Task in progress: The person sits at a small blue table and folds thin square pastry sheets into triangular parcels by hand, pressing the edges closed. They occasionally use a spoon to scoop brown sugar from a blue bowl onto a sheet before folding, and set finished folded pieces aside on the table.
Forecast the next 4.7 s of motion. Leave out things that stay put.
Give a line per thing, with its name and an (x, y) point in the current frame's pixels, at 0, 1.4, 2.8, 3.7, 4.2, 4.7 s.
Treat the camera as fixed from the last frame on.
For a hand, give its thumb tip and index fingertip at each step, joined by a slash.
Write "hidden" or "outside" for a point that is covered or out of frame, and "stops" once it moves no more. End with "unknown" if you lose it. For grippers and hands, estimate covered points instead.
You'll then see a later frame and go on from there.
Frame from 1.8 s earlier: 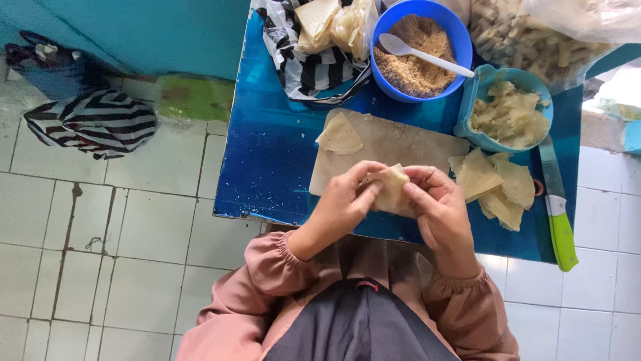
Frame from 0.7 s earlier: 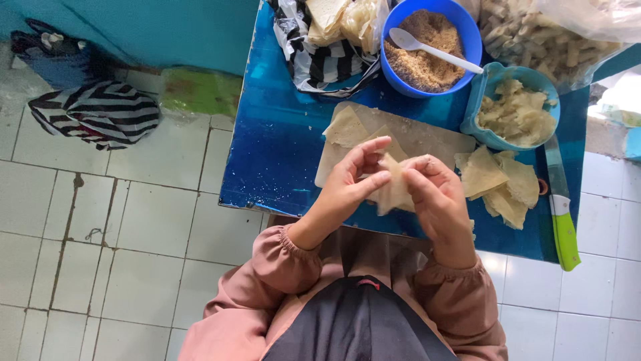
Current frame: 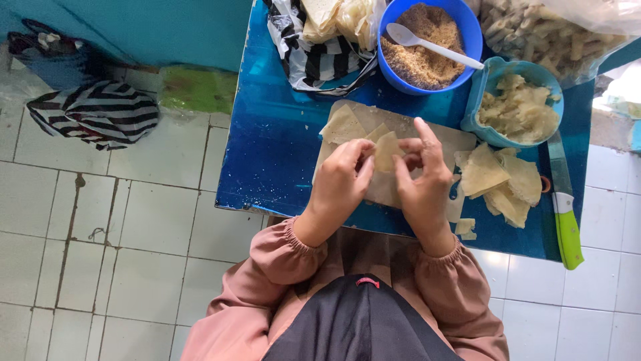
thin triangular pastry sheet: (387, 152) (404, 195) (416, 184) stops
left hand: (371, 158)/(370, 145) (392, 198)/(396, 187) (411, 224)/(417, 214) (393, 193)/(402, 190) (406, 184)/(402, 177) (405, 188)/(398, 167)
right hand: (396, 157)/(420, 120) (410, 193)/(410, 186) (426, 223)/(425, 224) (492, 155)/(505, 145) (483, 131)/(487, 129) (464, 133)/(473, 124)

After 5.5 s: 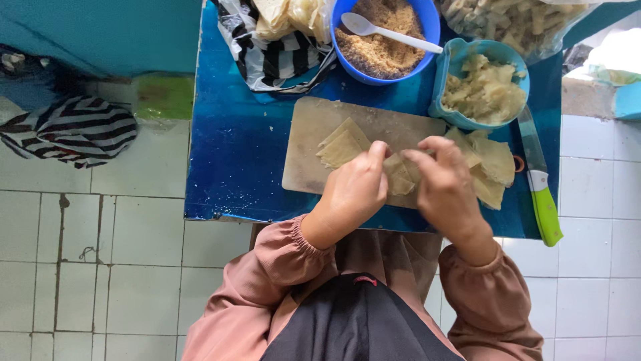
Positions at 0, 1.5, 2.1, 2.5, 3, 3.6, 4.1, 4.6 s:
white plastic spoon: (386, 33) (400, 36) (386, 24) (422, 39) (426, 185) (426, 195) (396, 23) (384, 36)
left hand: (380, 171)/(384, 152) (386, 179)/(376, 174) (382, 181)/(376, 178) (379, 183)/(373, 178) (377, 176)/(366, 172) (384, 177)/(375, 177) (386, 178)/(377, 178) (385, 182)/(377, 182)
right hand: (428, 172)/(408, 153) (439, 49)/(447, 46) (410, 3)/(398, 17) (480, 27)/(457, 37) (450, 198)/(445, 184) (442, 215)/(443, 201) (443, 30)/(459, 9) (410, 188)/(418, 190)

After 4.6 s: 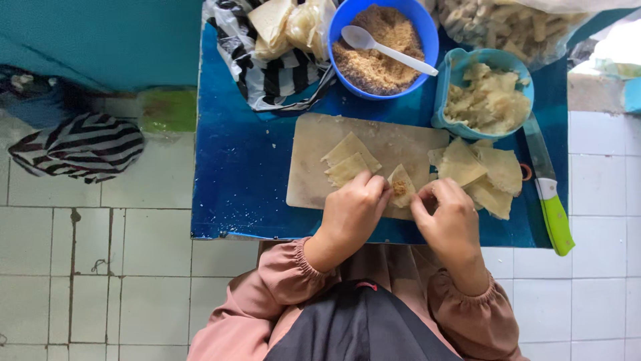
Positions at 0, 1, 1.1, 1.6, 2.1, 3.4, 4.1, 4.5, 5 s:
thin triangular pastry sheet: (401, 188) (398, 181) (396, 181) (395, 178) (396, 177) (395, 181) (394, 179) (394, 176) (394, 173)
left hand: (390, 191)/(381, 192) (387, 193)/(391, 186) (376, 188)/(385, 180) (373, 204)/(390, 188) (377, 195)/(390, 176) (381, 195)/(388, 180) (384, 189)/(377, 184) (383, 184)/(379, 181) (384, 182)/(374, 176)
right hand: (415, 197)/(423, 199) (402, 212)/(400, 196) (402, 209)/(398, 194) (397, 203)/(398, 194) (398, 192)/(403, 190) (412, 195)/(405, 184) (397, 198)/(404, 191) (395, 194)/(396, 185) (398, 184)/(403, 182)

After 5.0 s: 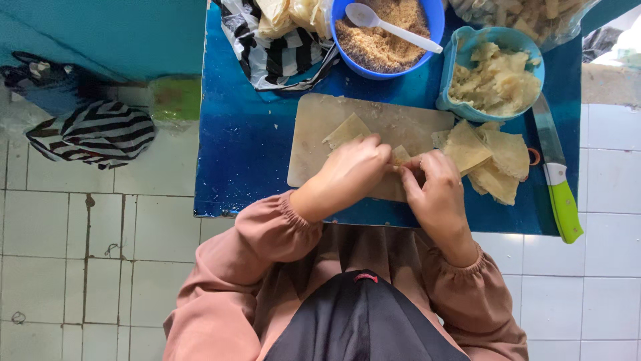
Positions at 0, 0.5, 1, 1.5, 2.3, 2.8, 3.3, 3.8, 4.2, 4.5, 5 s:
thin triangular pastry sheet: (399, 159) (396, 159) (396, 157) (401, 153) (410, 149) (395, 145) (410, 113) (404, 126) hidden hidden hidden
left hand: (388, 169)/(379, 162) (383, 142)/(383, 135) (391, 165)/(381, 159) (385, 155)/(378, 152) (393, 156)/(405, 138) (364, 145)/(380, 106) (330, 151)/(305, 108) (329, 149)/(302, 108) (329, 155)/(327, 141) (341, 157)/(343, 147) (341, 172)/(349, 154)
right hand: (403, 170)/(408, 169) (401, 173)/(406, 165) (403, 169)/(406, 163) (409, 166)/(405, 156) (407, 161)/(409, 147) (403, 156)/(402, 146) (412, 124)/(417, 119) (415, 130)/(417, 125) outside (436, 94)/(436, 81) (474, 122)/(473, 113)

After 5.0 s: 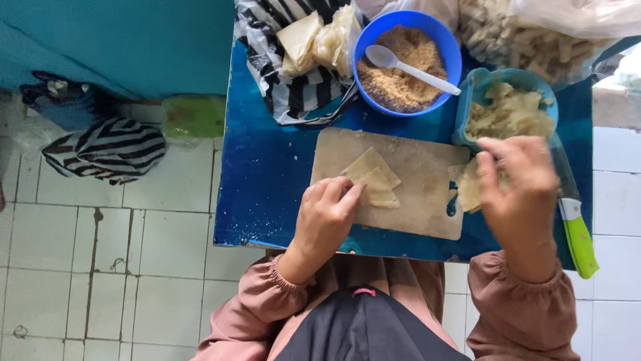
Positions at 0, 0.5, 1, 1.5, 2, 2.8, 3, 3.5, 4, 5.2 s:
white plastic spoon: (408, 69) (408, 69) (408, 69) (408, 69) (408, 69) (408, 69) (408, 69) (408, 69) (408, 69) (435, 70)
thin triangular pastry sheet: (377, 190) (377, 190) (377, 190) (377, 190) (380, 190) (378, 187) (377, 187) (376, 187) (372, 180) (428, 196)
left hand: (355, 200)/(363, 183) (361, 202)/(364, 180) (359, 204)/(358, 183) (361, 202)/(360, 182) (359, 207)/(364, 190) (360, 208)/(366, 190) (359, 207)/(365, 189) (355, 201)/(360, 184) (357, 165)/(353, 163) (415, 202)/(409, 190)
right hand: (487, 156)/(487, 148) (463, 113)/(470, 103) (477, 158)/(483, 145) (462, 144)/(469, 133) (418, 197)/(386, 167) (419, 161)/(375, 142) (425, 162)/(402, 135) (499, 179)/(494, 135) (397, 208)/(380, 190) (473, 72)/(478, 68)

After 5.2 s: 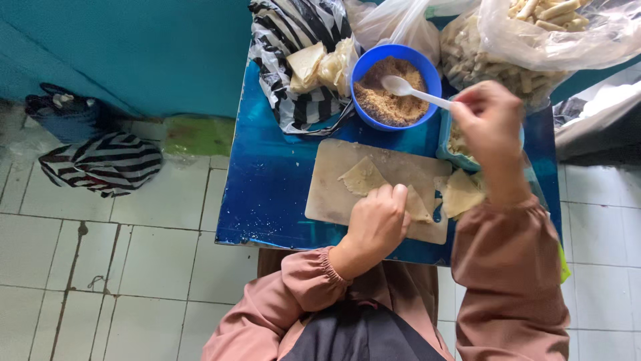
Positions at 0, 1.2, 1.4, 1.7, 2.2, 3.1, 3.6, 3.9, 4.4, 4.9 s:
white plastic spoon: (421, 95) (445, 101) (463, 115) (447, 201) (416, 237) (395, 94) stops
thin triangular pastry sheet: (416, 206) (408, 208) (404, 207) (401, 207) (401, 205) (404, 210) (402, 208) (401, 204) stops
left hand: (404, 214)/(398, 202) (387, 212)/(395, 192) (386, 208)/(391, 190) (382, 206)/(385, 189) (383, 208)/(384, 182) (395, 215)/(394, 209) (393, 216)/(392, 202) (390, 216)/(395, 197) (379, 233)/(388, 219) (389, 208)/(387, 206)
right hand: (453, 100)/(457, 97) (480, 87)/(466, 94) (501, 109)/(487, 113) (482, 200)/(467, 199) (419, 258)/(416, 247) (422, 224)/(434, 223) (417, 218)/(421, 204) (407, 217)/(412, 205) (404, 230)/(401, 215) (400, 212)/(404, 210)

